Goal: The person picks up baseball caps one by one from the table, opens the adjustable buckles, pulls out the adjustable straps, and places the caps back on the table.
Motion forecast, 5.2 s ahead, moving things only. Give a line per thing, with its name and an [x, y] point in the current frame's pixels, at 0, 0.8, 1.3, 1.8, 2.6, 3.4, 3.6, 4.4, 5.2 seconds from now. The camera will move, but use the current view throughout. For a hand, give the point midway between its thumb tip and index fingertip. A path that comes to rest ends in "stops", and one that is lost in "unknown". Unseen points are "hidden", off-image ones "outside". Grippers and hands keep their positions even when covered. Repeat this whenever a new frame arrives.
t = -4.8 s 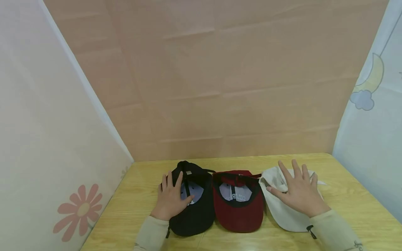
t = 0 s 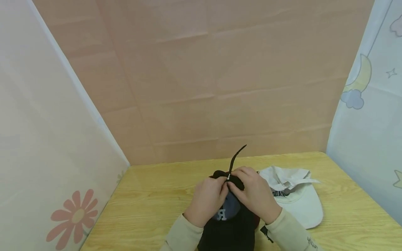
left hand: [231, 187] [229, 186] [227, 189] [227, 189] [230, 185] [229, 184] [228, 183] [226, 184] [219, 181]
right hand: [233, 182] [233, 184] [234, 187] [233, 186] [232, 186] [233, 184] [235, 182] [241, 177] [244, 173]

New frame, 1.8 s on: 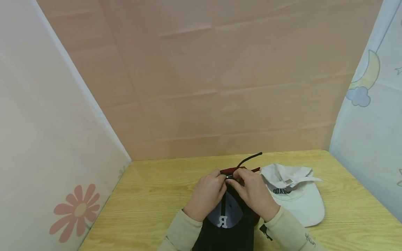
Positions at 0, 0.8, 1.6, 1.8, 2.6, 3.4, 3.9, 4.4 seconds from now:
left hand: [228, 187] [232, 182] [230, 181] [229, 181] [227, 181] [220, 179] [218, 180] [217, 178]
right hand: [234, 184] [234, 184] [234, 181] [237, 179] [242, 175] [246, 171] [248, 169] [249, 167]

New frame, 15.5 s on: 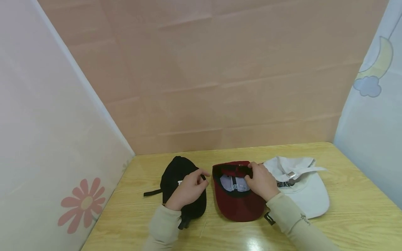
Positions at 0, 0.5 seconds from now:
left hand: [213, 181] [223, 188]

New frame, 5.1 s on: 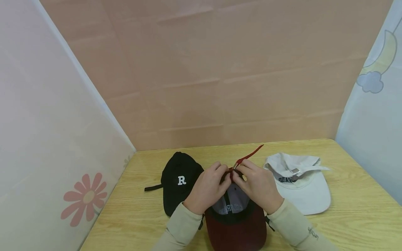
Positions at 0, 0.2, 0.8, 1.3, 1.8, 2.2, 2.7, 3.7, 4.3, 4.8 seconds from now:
left hand: [234, 178] [233, 178] [229, 178] [223, 176] [221, 175] [220, 175] [217, 172] [215, 167] [238, 176] [237, 183]
right hand: [238, 176] [239, 175] [241, 173] [243, 169] [246, 166] [247, 164] [252, 162] [252, 160] [252, 160] [244, 164]

